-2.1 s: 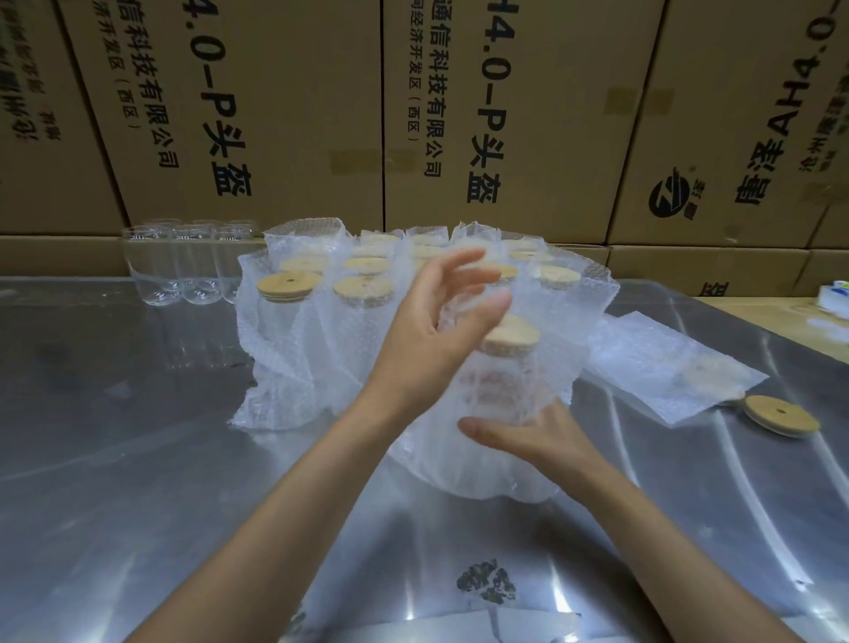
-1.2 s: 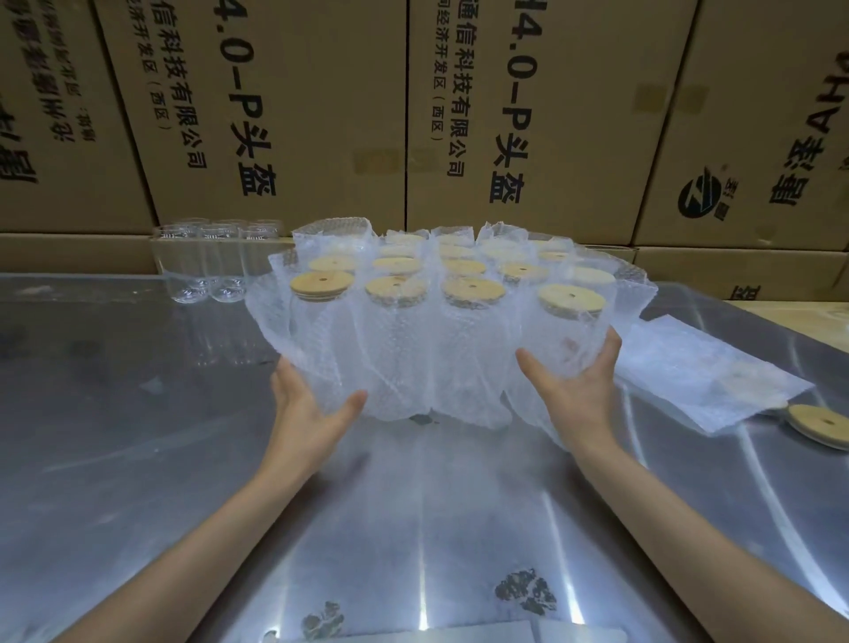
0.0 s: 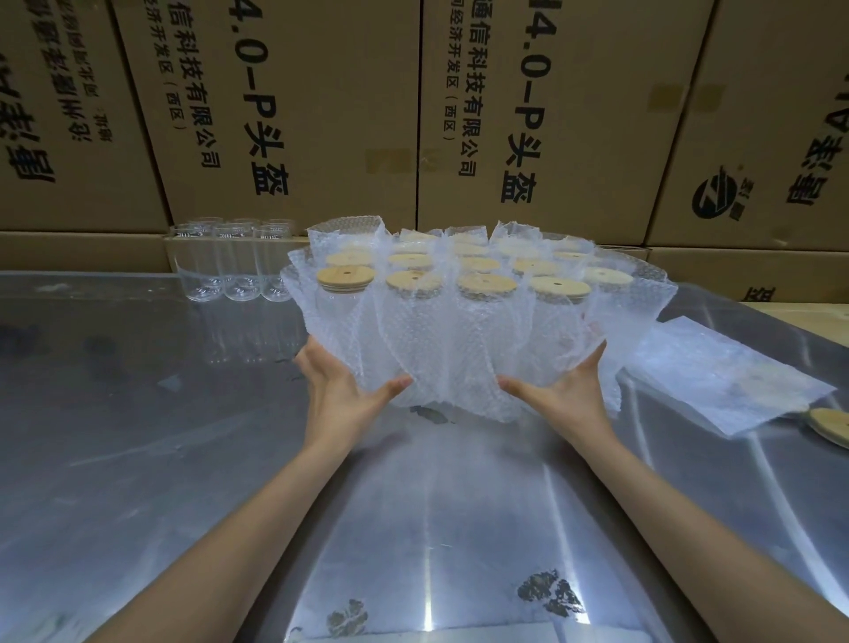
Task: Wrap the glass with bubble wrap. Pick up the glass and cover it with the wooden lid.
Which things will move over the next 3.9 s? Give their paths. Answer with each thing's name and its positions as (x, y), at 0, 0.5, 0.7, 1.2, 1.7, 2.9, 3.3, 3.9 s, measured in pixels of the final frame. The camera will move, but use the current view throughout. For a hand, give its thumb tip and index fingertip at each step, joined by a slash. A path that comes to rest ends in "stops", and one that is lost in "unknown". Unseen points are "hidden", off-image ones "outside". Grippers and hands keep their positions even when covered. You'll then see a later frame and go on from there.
bubble-wrapped glass with wooden lid: (553, 341) (551, 339) (551, 340) (549, 337) (543, 328) (538, 321) stops
bubble-wrapped glass with wooden lid: (484, 342) (482, 339) (482, 340) (483, 337) (480, 329) (473, 318) stops
left hand: (413, 375)/(317, 326) (412, 369)/(319, 319) (410, 369)/(322, 321) (413, 370)/(322, 318) (414, 358)/(324, 312) (286, 289)/(263, 276) (284, 266)/(268, 234) (281, 273)/(290, 255)
right hand: (495, 379)/(581, 315) (492, 374)/(582, 323) (489, 373)/(590, 328) (497, 376)/(584, 323) (489, 365)/(576, 316) (350, 394)/(352, 385) (347, 410)/(341, 397) (345, 406)/(336, 390)

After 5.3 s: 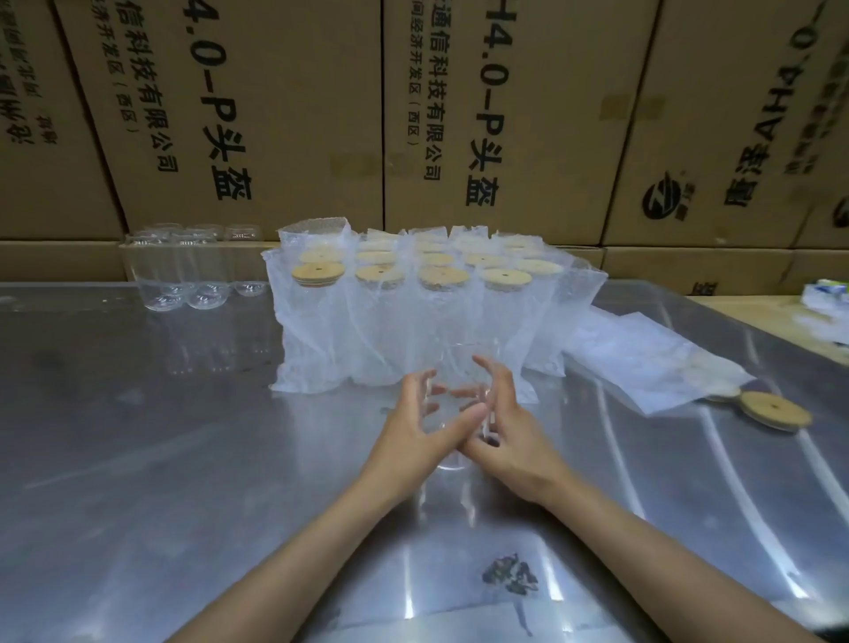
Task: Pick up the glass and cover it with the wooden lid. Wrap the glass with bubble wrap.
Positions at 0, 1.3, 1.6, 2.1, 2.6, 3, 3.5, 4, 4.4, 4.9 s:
round wooden lid: (775, 411) (659, 400) (588, 345) (467, 329) (471, 332) stops
bubble wrap pouch: (661, 362) (661, 362) (661, 362) (661, 362) (661, 362) (661, 362) (648, 363) (407, 316) (413, 346) (383, 329)
left hand: (489, 414)/(439, 360) (481, 424)/(450, 375) (488, 421)/(454, 376) (489, 420)/(457, 375) (491, 421)/(458, 377) (487, 423)/(459, 377) (488, 423)/(460, 377) (478, 428)/(435, 390) (366, 330)/(393, 341) (346, 335)/(328, 286)
right hand: (444, 430)/(463, 358) (644, 399)/(660, 397) (569, 354)/(582, 331) (457, 341)/(449, 319) (470, 349)/(460, 320) (623, 370)/(629, 350) (649, 352)/(651, 360) (535, 339)/(529, 334) (490, 366)/(517, 313) (461, 398)/(505, 306)

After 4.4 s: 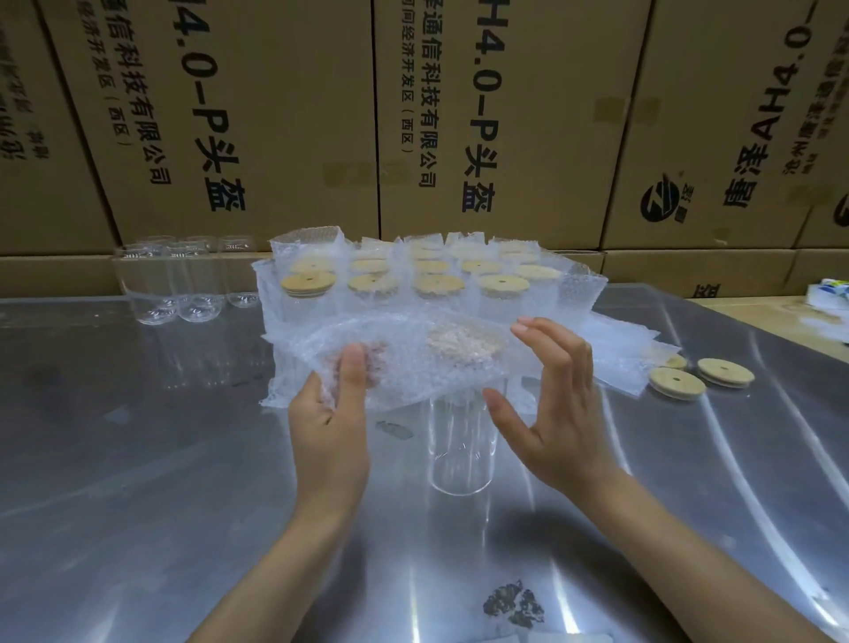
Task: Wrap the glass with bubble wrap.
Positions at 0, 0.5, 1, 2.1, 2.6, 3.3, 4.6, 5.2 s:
clear drinking glass: (463, 423) (465, 423) (508, 404) (496, 397) (475, 403) (462, 408) (467, 412) (476, 408)
round wooden lid: (463, 343) (470, 346) (516, 332) (554, 351) (531, 360) (520, 368) (531, 366) (552, 365)
bubble wrap pouch: (405, 358) (373, 341) (358, 400) (336, 435) (361, 431) (396, 416) (440, 440) (455, 421)
left hand: (353, 343)/(382, 353) (333, 348)/(313, 297) (298, 403)/(269, 367) (409, 456)/(380, 476) (404, 398)/(402, 440) (454, 458)/(480, 410) (406, 395)/(387, 372) (403, 390)/(434, 396)
right hand: (486, 378)/(513, 322) (456, 412)/(501, 314) (489, 399)/(556, 301) (530, 356)/(528, 352) (512, 371)/(503, 364) (484, 382)/(494, 373) (506, 380)/(470, 374) (522, 370)/(508, 350)

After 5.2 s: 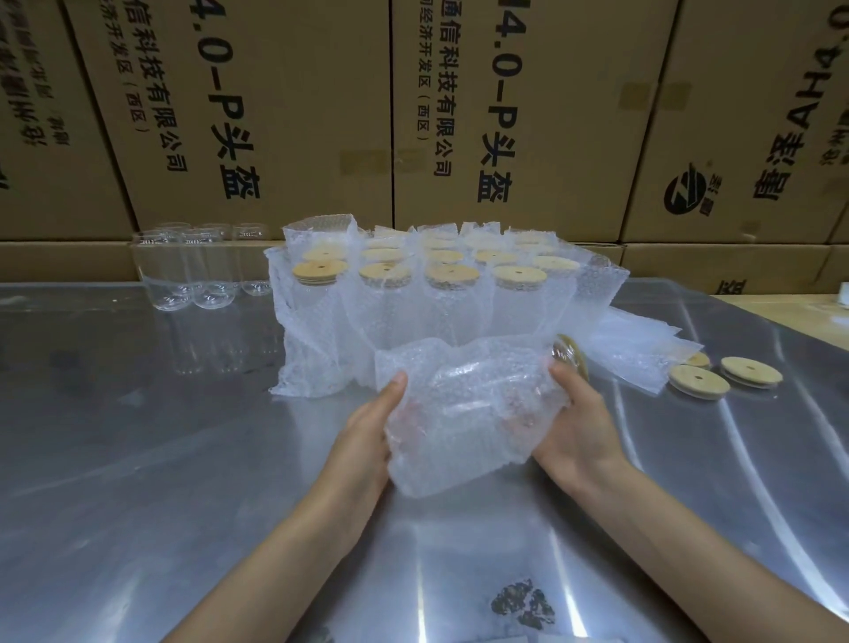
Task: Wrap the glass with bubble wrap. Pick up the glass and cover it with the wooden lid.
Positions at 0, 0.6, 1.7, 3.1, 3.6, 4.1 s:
clear drinking glass: (488, 402) (480, 400) (507, 407) (664, 345) (584, 339) (577, 334)
round wooden lid: (568, 359) hidden (547, 338) (728, 302) (593, 285) (585, 279)
bubble wrap pouch: (467, 414) (455, 407) (498, 403) (662, 337) (585, 342) (578, 336)
left hand: (414, 381)/(445, 388) (433, 394)/(412, 365) (513, 482)/(485, 402) (308, 349)/(277, 341) (334, 371)/(263, 348) (355, 369)/(308, 340)
right hand: (536, 363)/(522, 343) (523, 363)/(499, 346) (514, 375)/(486, 341) (615, 340)/(729, 344) (540, 340)/(613, 311) (540, 338)/(606, 300)

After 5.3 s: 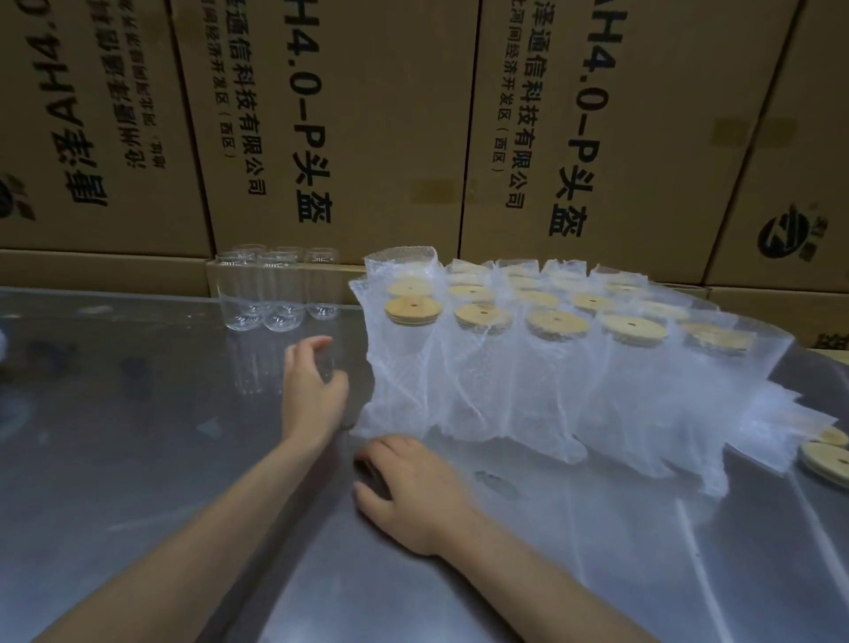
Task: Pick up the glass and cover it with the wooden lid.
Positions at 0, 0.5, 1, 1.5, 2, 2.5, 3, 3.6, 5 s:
clear drinking glass: (281, 294) (280, 292) (281, 292) (304, 325) (352, 456) (570, 503) (595, 491) (602, 493) (605, 497)
round pale wooden lid: (828, 463) (828, 463) (828, 463) (828, 463) (828, 463) (828, 463) (828, 463) (836, 462) (622, 400)
left hand: (332, 374)/(328, 340) (289, 298)/(276, 277) (281, 288)/(281, 257) (287, 356)/(301, 349) (361, 496)/(368, 482) (617, 531)/(551, 428) (615, 579)/(582, 472) (641, 608)/(589, 474) (632, 570)/(589, 474)
right hand: (353, 476)/(358, 446) (337, 483)/(338, 469) (334, 474)/(345, 480) (341, 463)/(340, 430) (335, 509)/(380, 401) (542, 543)/(560, 466) (670, 486)/(641, 460) (795, 470)/(837, 470) (613, 422)/(596, 390)

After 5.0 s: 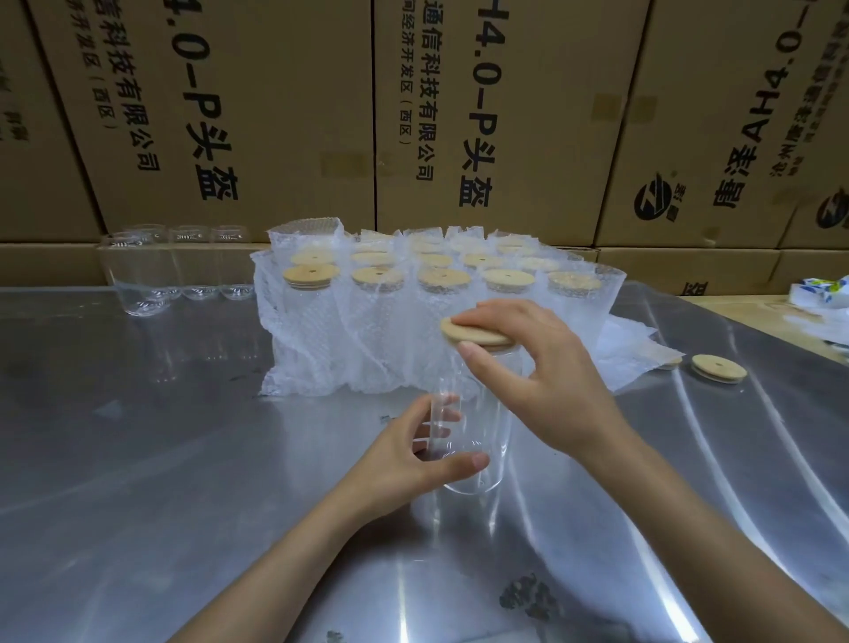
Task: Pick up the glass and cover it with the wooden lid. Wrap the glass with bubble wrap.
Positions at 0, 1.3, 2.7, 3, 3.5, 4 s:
clear drinking glass: (475, 414) (475, 416) (485, 422) (485, 422) (485, 422) (500, 412)
round pale wooden lid: (479, 331) (479, 337) (487, 335) (487, 335) (487, 335) (517, 333)
bubble wrap pouch: (633, 350) (632, 348) (484, 326) (448, 342) (354, 390) (333, 455)
left hand: (486, 462)/(466, 400) (488, 463)/(466, 400) (468, 391)/(433, 330) (434, 403)/(443, 360) (307, 336)/(283, 362) (313, 467)/(267, 370)
right hand: (463, 345)/(451, 322) (602, 385)/(613, 366) (560, 184)/(509, 221) (490, 227)/(456, 260) (479, 262)/(478, 258) (476, 350)/(493, 302)

